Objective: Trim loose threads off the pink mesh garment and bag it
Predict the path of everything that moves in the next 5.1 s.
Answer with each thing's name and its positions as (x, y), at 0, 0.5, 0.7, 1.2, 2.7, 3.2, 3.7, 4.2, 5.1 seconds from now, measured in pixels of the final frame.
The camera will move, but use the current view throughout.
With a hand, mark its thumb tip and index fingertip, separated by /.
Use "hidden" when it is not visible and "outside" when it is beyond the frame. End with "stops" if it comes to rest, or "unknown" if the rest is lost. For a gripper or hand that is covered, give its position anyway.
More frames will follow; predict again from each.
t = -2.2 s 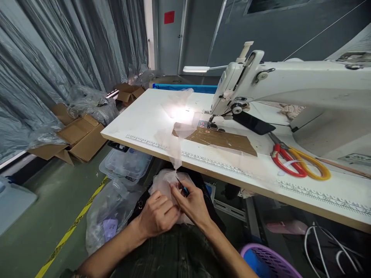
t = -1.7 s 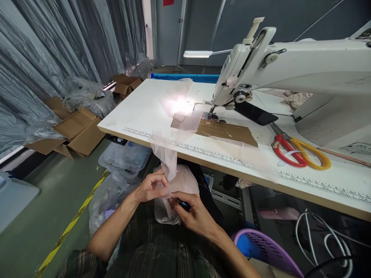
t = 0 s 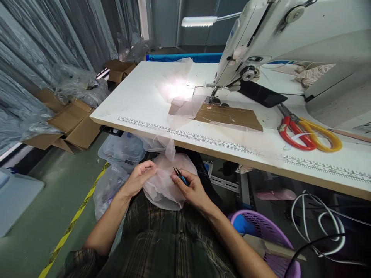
pink mesh fabric: (165, 182) (168, 177) (168, 176) (166, 178) (167, 176) (156, 177) (160, 176) (162, 173) (165, 177)
blue-handled thread snips: (181, 177) (193, 171) (195, 169) (195, 171) (210, 172) (167, 177) (181, 171) (191, 179) (189, 163)
left hand: (159, 170)/(158, 173) (159, 172)/(157, 173) (159, 172)/(157, 173) (155, 174)/(152, 177) (139, 168)/(138, 170) (141, 173)/(140, 174) (143, 170)/(142, 172) (139, 159)/(138, 160) (147, 167)/(146, 167)
right hand: (171, 176)/(172, 182) (185, 169)/(182, 177) (193, 167)/(187, 172) (183, 171)/(180, 170) (193, 173)/(193, 178) (155, 182)/(156, 181) (174, 172)/(172, 177) (171, 184)/(178, 179) (170, 168)/(170, 155)

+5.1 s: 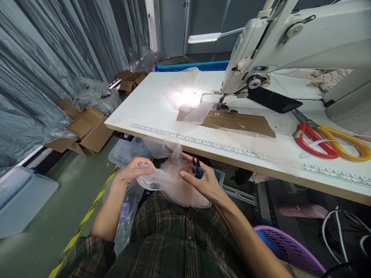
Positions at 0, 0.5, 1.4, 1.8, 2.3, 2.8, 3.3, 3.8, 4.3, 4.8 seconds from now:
pink mesh fabric: (173, 181) (174, 181) (175, 183) (176, 182) (180, 185) (179, 180) (177, 177) (176, 180) stops
blue-handled thread snips: (197, 168) (193, 175) (199, 182) (200, 184) (196, 176) (181, 183) (179, 180) (184, 178) (195, 181) (193, 187)
left hand: (155, 171)/(154, 171) (160, 169)/(161, 174) (174, 177)/(173, 180) (170, 175)/(172, 182) (177, 184)/(179, 184) (178, 185)/(179, 187) (179, 184)/(179, 188) (179, 183)/(178, 186) (171, 174)/(171, 176) (173, 176)/(171, 179)
right hand: (178, 172)/(178, 160) (179, 174)/(178, 180) (183, 179)/(183, 183) (183, 181)/(185, 185) (193, 179)/(187, 185) (186, 185)/(180, 188) (183, 183)/(179, 185) (186, 176)/(183, 180) (183, 180)/(187, 186) (179, 185)/(181, 193)

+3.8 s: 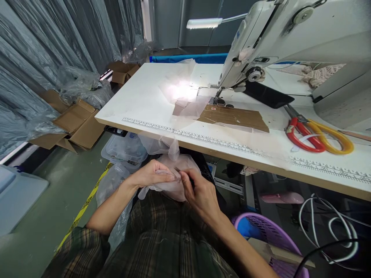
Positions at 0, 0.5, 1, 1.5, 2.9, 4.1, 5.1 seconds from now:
pink mesh fabric: (173, 176) (172, 176) (172, 176) (180, 180) (178, 173) (173, 182) (173, 178)
blue-handled thread snips: (181, 174) (191, 176) (190, 182) (209, 186) (198, 164) (186, 175) (182, 178)
left hand: (176, 179)/(174, 182) (167, 170)/(167, 172) (169, 172)/(167, 174) (187, 167)/(189, 158) (168, 160)/(167, 159) (173, 173)/(173, 174) (173, 176)/(172, 181)
right hand: (183, 172)/(179, 175) (180, 176)/(183, 182) (175, 181)/(177, 189) (199, 179)/(198, 190) (189, 159)/(185, 158) (182, 176)/(178, 183) (173, 178)/(173, 181)

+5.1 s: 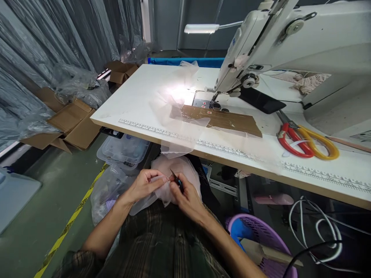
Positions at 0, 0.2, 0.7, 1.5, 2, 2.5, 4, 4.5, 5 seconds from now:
pink mesh fabric: (168, 181) (171, 187) (180, 183) (173, 181) (165, 186) (162, 183) (162, 186) (183, 185) (172, 175)
blue-handled thread snips: (177, 181) (184, 199) (205, 183) (215, 180) (170, 168) (175, 194) (171, 181) (206, 183) (201, 172)
left hand: (169, 179)/(168, 184) (171, 198)/(165, 198) (180, 172)/(180, 165) (140, 202)/(144, 208) (168, 221)/(164, 232) (160, 176)/(165, 176) (162, 181)/(161, 184) (183, 181)/(186, 172) (192, 197)/(193, 174)
right hand: (169, 182)/(169, 184) (174, 195)/(174, 199) (198, 179)/(195, 179) (205, 171)/(200, 170) (158, 167)/(162, 169) (162, 188)/(159, 191) (163, 181)/(164, 184) (198, 177)/(196, 182) (196, 169)/(191, 170)

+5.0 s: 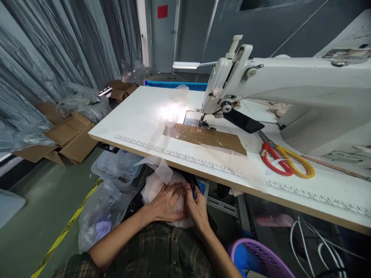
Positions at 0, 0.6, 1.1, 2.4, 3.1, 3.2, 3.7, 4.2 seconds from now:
pink mesh fabric: (165, 192) (167, 193) (161, 195) (158, 199) (168, 202) (173, 203) (168, 194) (160, 191)
blue-handled thread snips: (194, 189) (181, 179) (171, 211) (159, 191) (186, 204) (197, 200) (199, 193) (174, 205)
left hand: (186, 217)/(186, 190) (161, 182)/(161, 187) (154, 194)/(163, 187) (154, 191)/(155, 196) (165, 193)/(167, 187) (168, 189)/(171, 182) (186, 216)/(188, 199) (148, 185)/(153, 179)
right hand: (188, 186)/(184, 187) (167, 176)/(170, 172) (157, 207)/(154, 214) (160, 188)/(162, 202) (175, 198)/(176, 206) (187, 194)/(186, 200) (188, 185)/(188, 182) (161, 199)/(161, 204)

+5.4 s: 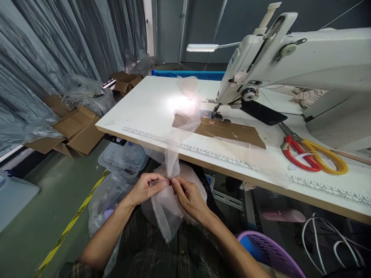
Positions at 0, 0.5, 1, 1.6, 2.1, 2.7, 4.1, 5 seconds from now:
pink mesh fabric: (168, 199) (167, 199) (178, 202) (173, 183) (176, 183) (181, 202) (190, 199) (189, 198)
blue-handled thread snips: (171, 181) (171, 182) (198, 205) (204, 190) (204, 179) (203, 206) (215, 197) (197, 191)
left hand: (168, 183)/(170, 185) (167, 183)/(167, 188) (182, 195)/(181, 192) (195, 209)/(198, 185) (193, 205)/(193, 184) (179, 209)/(188, 196) (188, 183)/(195, 194) (191, 188)/(186, 177)
right hand: (172, 179)/(169, 190) (170, 181)/(171, 192) (187, 199)/(187, 205) (199, 186)/(196, 183) (192, 173)/(189, 170) (185, 200)/(191, 211) (199, 193)/(199, 198) (202, 190)/(197, 205)

